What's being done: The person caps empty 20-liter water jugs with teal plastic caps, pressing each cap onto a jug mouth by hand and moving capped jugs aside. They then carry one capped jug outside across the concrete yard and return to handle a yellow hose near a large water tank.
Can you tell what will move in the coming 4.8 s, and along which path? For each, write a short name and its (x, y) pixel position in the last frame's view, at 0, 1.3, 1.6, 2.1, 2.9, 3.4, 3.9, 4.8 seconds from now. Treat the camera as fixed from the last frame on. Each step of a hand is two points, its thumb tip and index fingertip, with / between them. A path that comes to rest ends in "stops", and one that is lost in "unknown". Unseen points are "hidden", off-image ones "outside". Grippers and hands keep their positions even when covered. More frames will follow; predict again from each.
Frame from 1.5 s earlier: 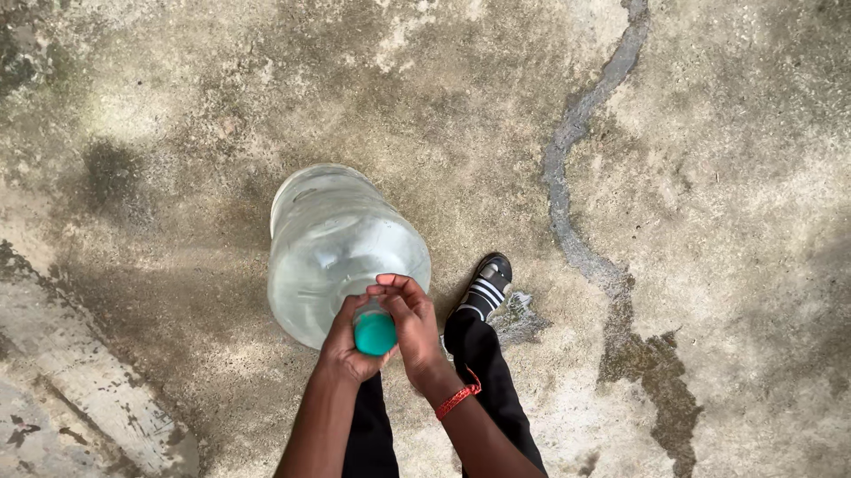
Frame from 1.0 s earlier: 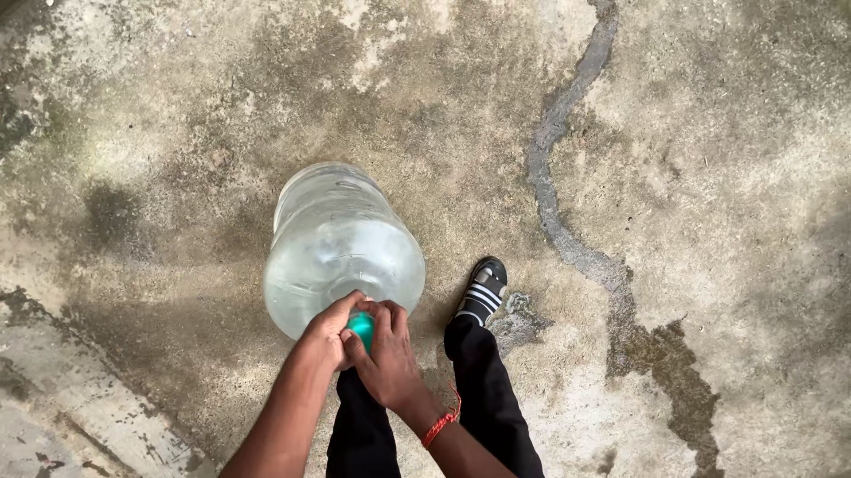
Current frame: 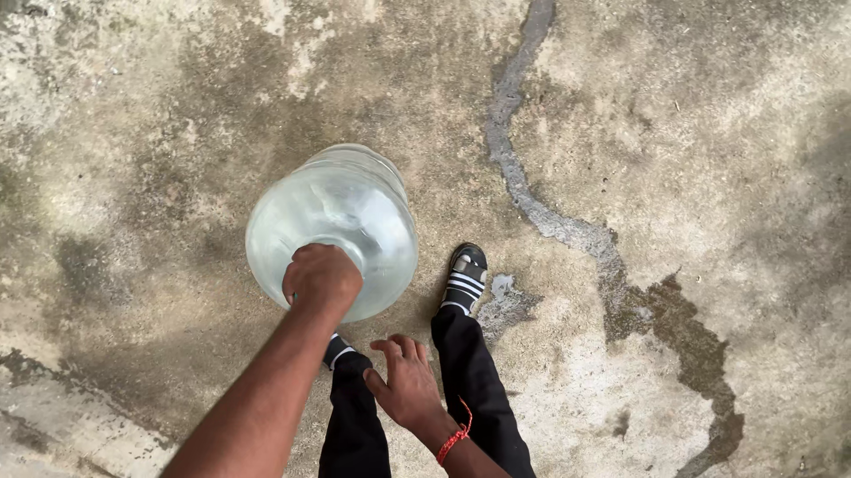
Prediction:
clear 20-liter water jug with teal cap: (334, 235) (378, 224) (377, 222) (372, 222) (368, 231) (372, 234) (419, 246) (466, 197)
left hand: (347, 285)/(319, 265) (352, 201)/(356, 201) (359, 196)/(367, 204) (344, 194)/(351, 193) (316, 194)/(326, 206) (317, 243)/(324, 235) (400, 254)/(414, 266) (473, 253)/(430, 211)
right hand: (369, 375)/(376, 344) (388, 209)/(372, 218) (397, 196)/(388, 219) (375, 187)/(378, 219) (344, 187)/(355, 214) (341, 227)/(341, 237) (422, 286)/(419, 296) (581, 347)/(584, 327)

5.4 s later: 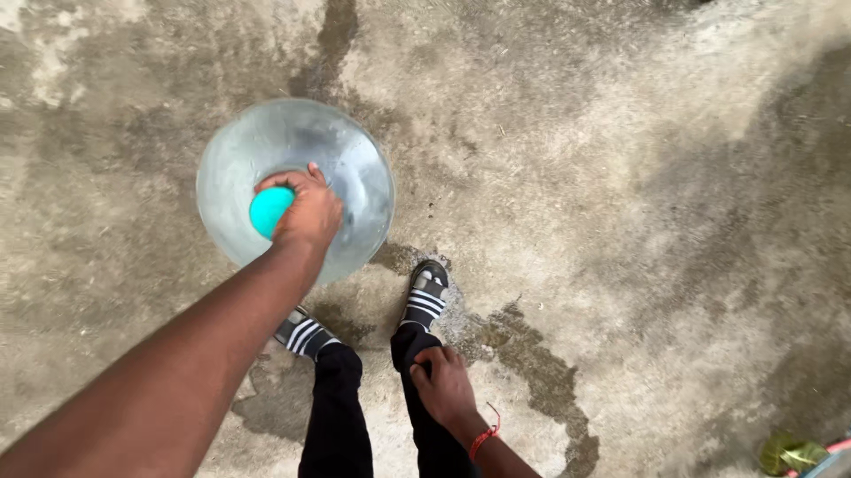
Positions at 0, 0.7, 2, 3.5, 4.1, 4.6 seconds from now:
clear 20-liter water jug with teal cap: (295, 190) (284, 194) (276, 207) (354, 219) (416, 203) (499, 170)
left hand: (301, 201)/(309, 170) (232, 163)/(238, 164) (192, 158)/(212, 177) (388, 241)/(387, 247) (425, 282)/(378, 229) (482, 189)/(534, 159)
right hand: (415, 372)/(421, 364) (274, 162)/(272, 195) (257, 158)/(270, 200) (515, 302)/(509, 309) (483, 298)/(475, 304) (522, 306)/(513, 309)

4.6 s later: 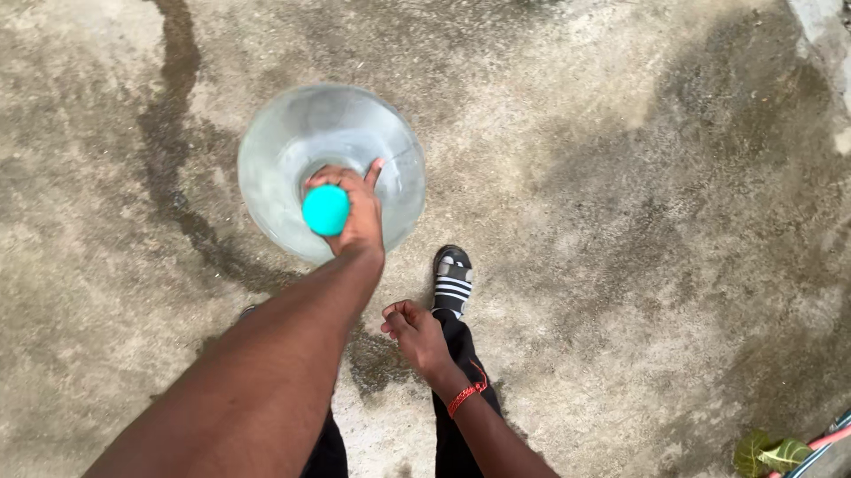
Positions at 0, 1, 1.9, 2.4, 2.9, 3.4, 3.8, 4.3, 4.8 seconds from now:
clear 20-liter water jug with teal cap: (331, 174) (368, 113) (406, 162) (408, 165) (410, 168) (426, 172) (433, 168) (556, 140) (652, 66)
left hand: (309, 196)/(377, 159) (450, 300)/(440, 276) (448, 366)/(461, 356) (392, 170)/(421, 158) (396, 173)/(414, 171) (436, 187)/(453, 183) (468, 232)/(452, 240) (536, 176)/(553, 138) (628, 48)/(661, 45)
right hand: (391, 314)/(386, 318) (333, 118)/(331, 88) (418, 176)/(419, 143) (409, 197)/(414, 169) (422, 205)/(421, 165) (449, 213)/(443, 162) (548, 291)/(547, 276) (573, 329)/(570, 322) (629, 319)/(618, 317)

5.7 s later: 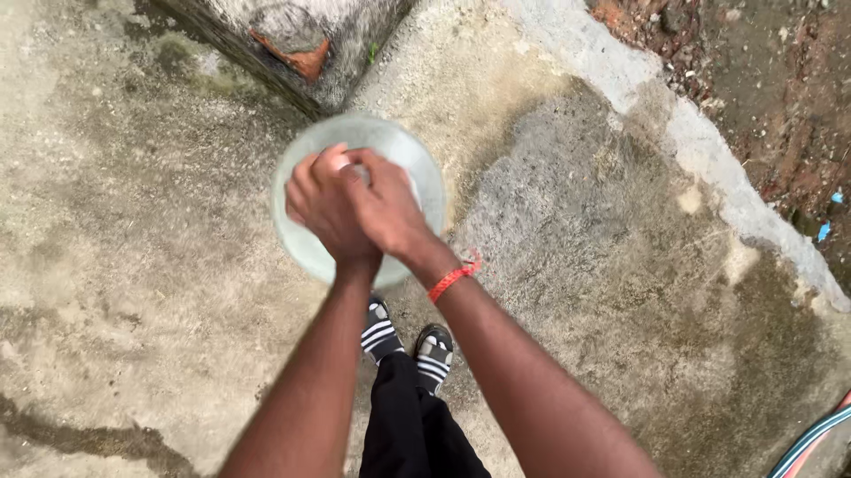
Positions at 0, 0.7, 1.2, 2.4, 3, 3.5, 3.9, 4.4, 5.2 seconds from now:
clear 20-liter water jug with teal cap: (359, 200) (359, 198) (427, 203) (608, 127) (595, 95) (552, 49) (568, 11) outside (563, 4)
left hand: (365, 157)/(332, 145) (311, 220)/(327, 220) (383, 227)/(409, 230) (532, 168)/(534, 151) (511, 136)/(523, 129) (509, 84)/(494, 72) outside outside (538, 36)/(528, 9)
right hand: (345, 162)/(340, 162) (321, 218)/(325, 220) (384, 258)/(389, 264) (536, 331)/(537, 329) (578, 257)/(575, 255) (560, 272)/(554, 272) (561, 260)/(555, 262) (559, 296)/(553, 301) (546, 230)/(535, 237)

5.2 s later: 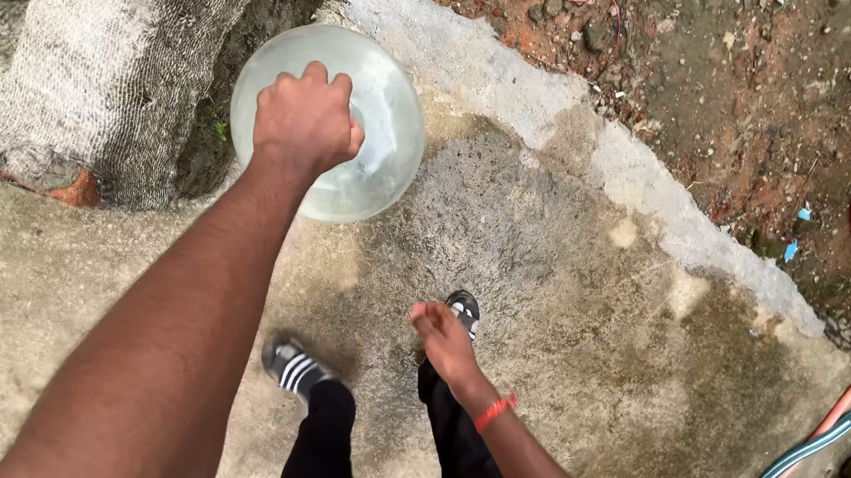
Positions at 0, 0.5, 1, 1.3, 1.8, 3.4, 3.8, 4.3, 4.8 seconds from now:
clear 20-liter water jug with teal cap: (327, 122) (325, 116) (265, 112) (253, 91) (287, 55) (123, 211) hidden hidden hidden
left hand: (355, 126)/(340, 98) (308, 154)/(311, 114) (285, 158)/(288, 146) (284, 132)/(279, 119) (349, 64)/(340, 56) outside outside outside unknown
right hand: (414, 309)/(412, 311) (376, 184)/(366, 184) (331, 182)/(345, 182) (337, 131)/(351, 136) (362, 118)/(389, 112) (33, 442)/(26, 357) outside outside outside

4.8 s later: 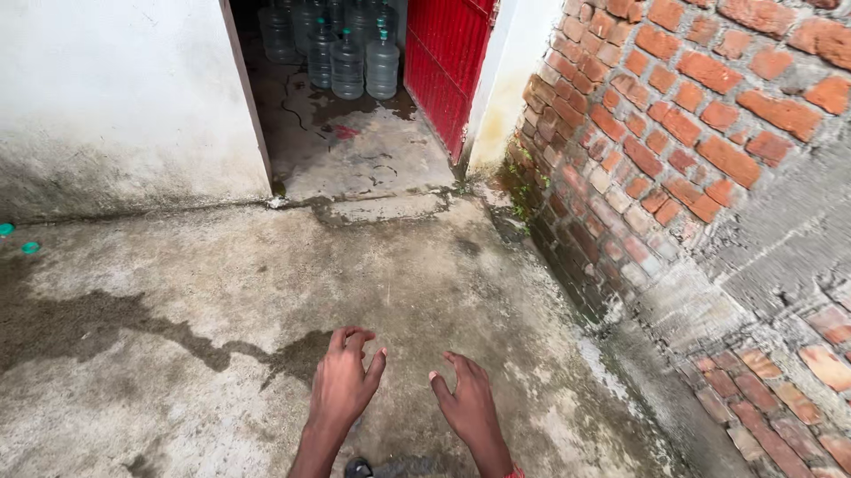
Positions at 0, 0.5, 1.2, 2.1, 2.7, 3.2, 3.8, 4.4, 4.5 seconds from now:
left hand: (383, 354)/(371, 338) (382, 214)/(373, 208) (365, 95)/(354, 94) (328, 25)/(312, 15) outside outside outside outside outside
right hand: (435, 377)/(448, 355) (413, 235)/(424, 223) (391, 118)/(397, 115) (347, 40)/(353, 40) outside outside outside outside outside

